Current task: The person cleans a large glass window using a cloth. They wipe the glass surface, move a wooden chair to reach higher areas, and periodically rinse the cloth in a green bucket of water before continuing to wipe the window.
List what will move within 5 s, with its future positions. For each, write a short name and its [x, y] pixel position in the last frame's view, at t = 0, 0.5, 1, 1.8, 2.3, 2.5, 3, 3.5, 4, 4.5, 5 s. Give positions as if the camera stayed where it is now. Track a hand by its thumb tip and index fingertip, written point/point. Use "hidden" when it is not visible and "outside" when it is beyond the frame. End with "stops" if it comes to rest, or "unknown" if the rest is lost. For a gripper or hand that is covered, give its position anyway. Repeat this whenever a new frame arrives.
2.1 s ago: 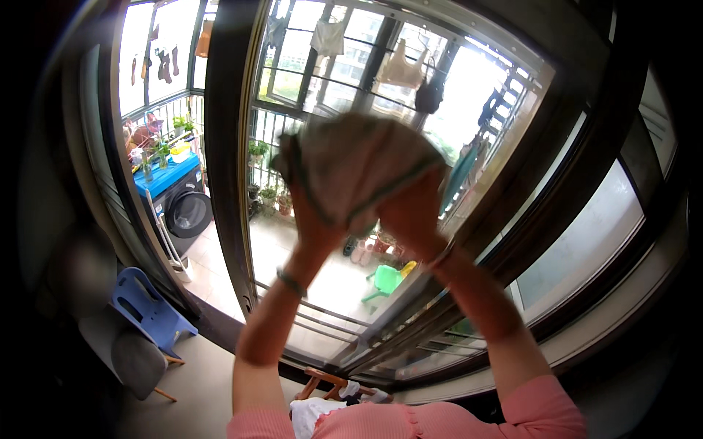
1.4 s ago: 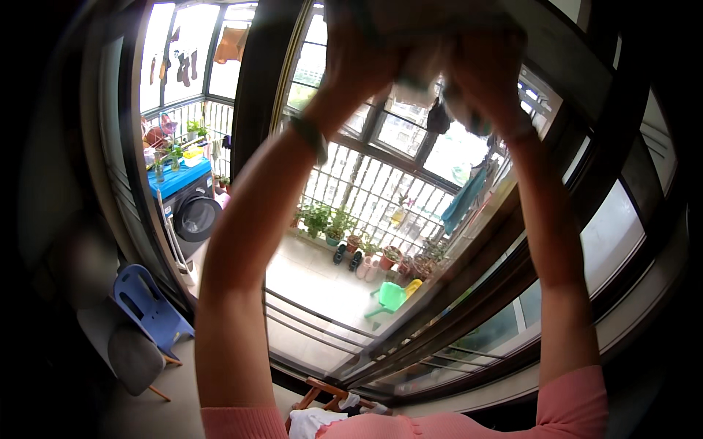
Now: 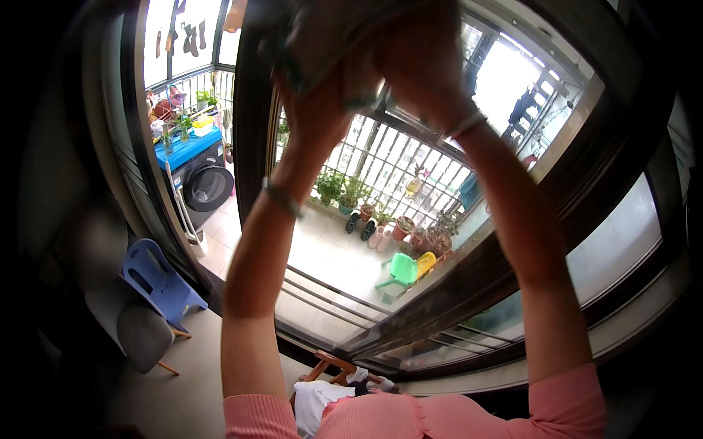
grey cloth with green trim: [335, 38] [343, 248] [451, 55] [506, 118] [414, 259] [404, 292] [548, 168] [399, 305] [527, 127] [368, 273] [437, 133]
left hand: [363, 83]/[350, 50] [358, 266]/[349, 249] [428, 58]/[413, 21] [479, 152]/[469, 81] [405, 274]/[400, 236] [402, 312]/[403, 280] [535, 154]/[554, 96] [400, 321]/[399, 287] [534, 126]/[538, 76] [390, 273]/[391, 260] [433, 173]/[413, 126]
right hand: [372, 42]/[373, 30] [367, 250]/[359, 242] [486, 57]/[488, 53] [509, 156]/[513, 143] [426, 277]/[436, 262] [416, 306]/[421, 285] [548, 135]/[567, 105] [404, 319]/[413, 300] [518, 128]/[525, 111] [382, 285]/[384, 258] [431, 172]/[437, 158]

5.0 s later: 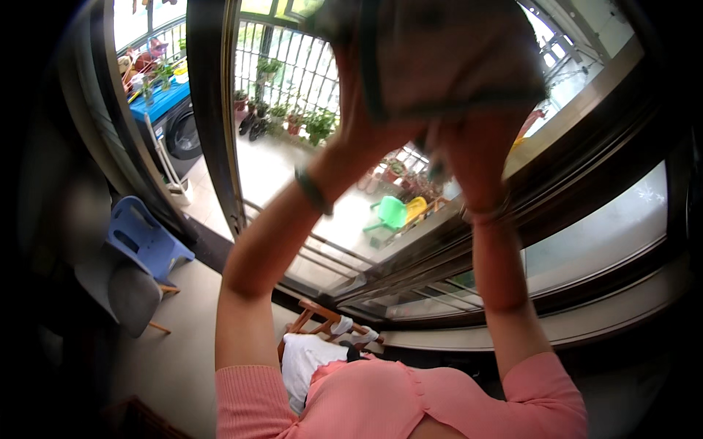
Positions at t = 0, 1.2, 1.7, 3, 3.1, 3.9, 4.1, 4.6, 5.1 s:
grey cloth with green trim: [439, 60] [303, 25] [331, 234] [422, 99] [441, 90] [374, 238] [429, 152] [333, 258] [281, 223]
left hand: [432, 109]/[410, 49] [320, 64]/[305, 43] [358, 244]/[348, 231] [395, 132]/[367, 74] [397, 110]/[369, 52] [400, 268]/[398, 250] [423, 197]/[417, 175] [373, 267]/[360, 254] [329, 247]/[315, 238]
right hand: [430, 106]/[438, 90] [310, 55]/[317, 32] [346, 246]/[343, 240] [457, 145]/[459, 122] [452, 128]/[454, 107] [397, 248]/[389, 231] [443, 192]/[442, 165] [355, 265]/[354, 264] [314, 242]/[308, 238]

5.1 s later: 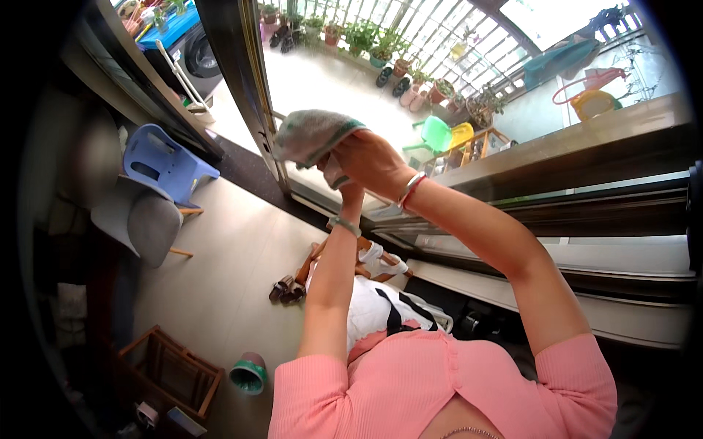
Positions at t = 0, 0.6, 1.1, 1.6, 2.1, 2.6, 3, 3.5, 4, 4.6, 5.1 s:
grey cloth with green trim: [314, 137] [333, 164] [397, 209] [320, 143] [435, 63] [444, 145] [560, 128] [474, 172] hidden [623, 162] [663, 202]
left hand: [368, 167]/[353, 156] [369, 177]/[354, 168] [415, 205]/[401, 193] [369, 167]/[353, 159] [460, 101]/[421, 57] [447, 153]/[431, 100] [538, 195]/[553, 147] [452, 189]/[485, 182] unknown
right hand: [353, 163]/[345, 157] [360, 181]/[353, 175] [407, 212]/[406, 205] [349, 163]/[330, 151] [488, 126]/[480, 100] [464, 184]/[466, 164] [576, 191]/[588, 168] [485, 211]/[490, 193] unknown

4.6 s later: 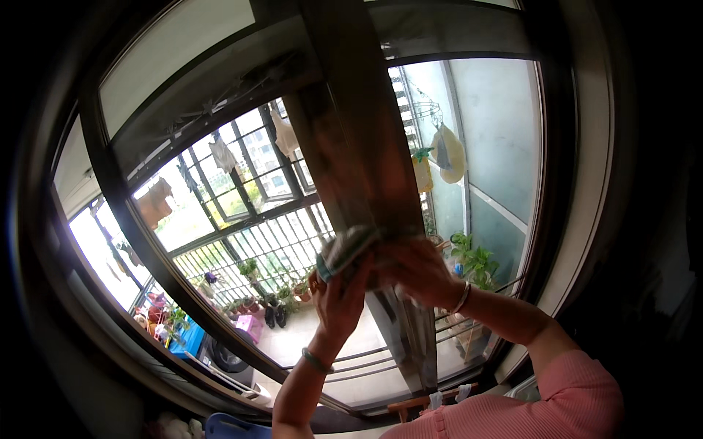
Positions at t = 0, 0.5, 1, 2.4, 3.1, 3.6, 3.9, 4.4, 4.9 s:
grey cloth with green trim: [349, 250] [408, 192] [486, 159] [426, 129] [421, 64] [449, 181] [466, 40] [476, 145] [458, 151]
left hand: [358, 280]/[369, 260] [422, 228]/[435, 205] [477, 178]/[480, 119] [442, 175]/[450, 125] [438, 113]/[447, 76] [467, 227]/[478, 196] [474, 103]/[485, 61] [486, 219]/[495, 175] [483, 192]/[494, 144]
right hand: [393, 284]/[380, 269] [426, 228]/[430, 199] [460, 202]/[507, 153] [423, 159]/[440, 124] [417, 110]/[434, 75] [444, 204]/[461, 169] [453, 74]/[471, 49] [465, 166]/[487, 139] [450, 182]/[463, 149]

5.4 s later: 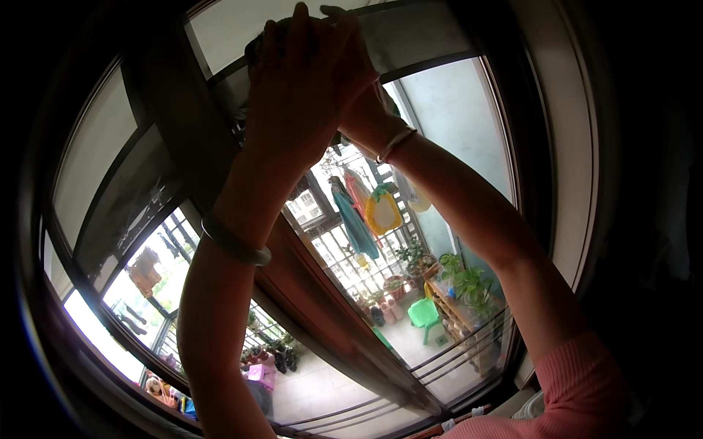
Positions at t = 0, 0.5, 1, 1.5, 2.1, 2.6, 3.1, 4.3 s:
grey cloth with green trim: [297, 44] [314, 65] [350, 134] [370, 266] [325, 144] [429, 151] [484, 281] [481, 307]
left hand: [364, 80]/[355, 26] [341, 120]/[346, 60] [385, 202]/[382, 126] [401, 335]/[395, 269] [360, 218]/[348, 147] [429, 246]/[442, 189] [481, 333]/[494, 293] [486, 346]/[490, 317]
right hand: [304, 78]/[312, 29] [318, 130]/[315, 107] [354, 184]/[348, 165] [378, 299]/[370, 283] [316, 203]/[313, 174] [439, 185]/[437, 172] [472, 305]/[479, 287] [467, 322]/[487, 305]

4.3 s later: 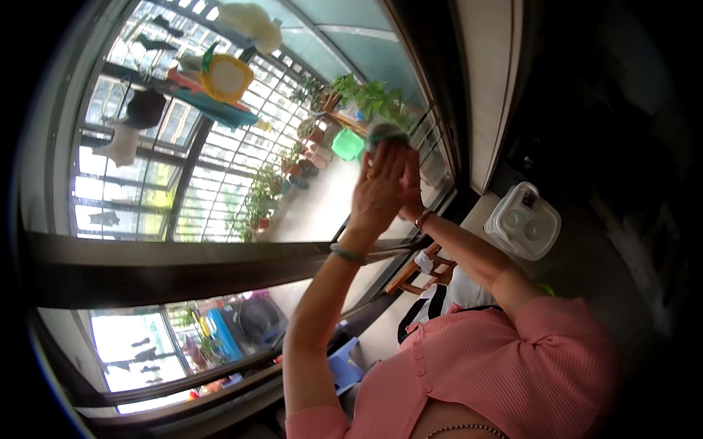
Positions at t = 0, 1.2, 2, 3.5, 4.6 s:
grey cloth with green trim: [387, 138] [247, 132] [396, 215] [447, 236] [516, 290]
left hand: [414, 186]/[404, 148] [328, 189]/[249, 163] [415, 232]/[403, 214] [421, 249]/[411, 236] [500, 278]/[499, 273]
right hand: [377, 162]/[394, 133] [261, 179]/[246, 170] [395, 228]/[399, 217] [455, 234]/[449, 225] [521, 286]/[520, 282]

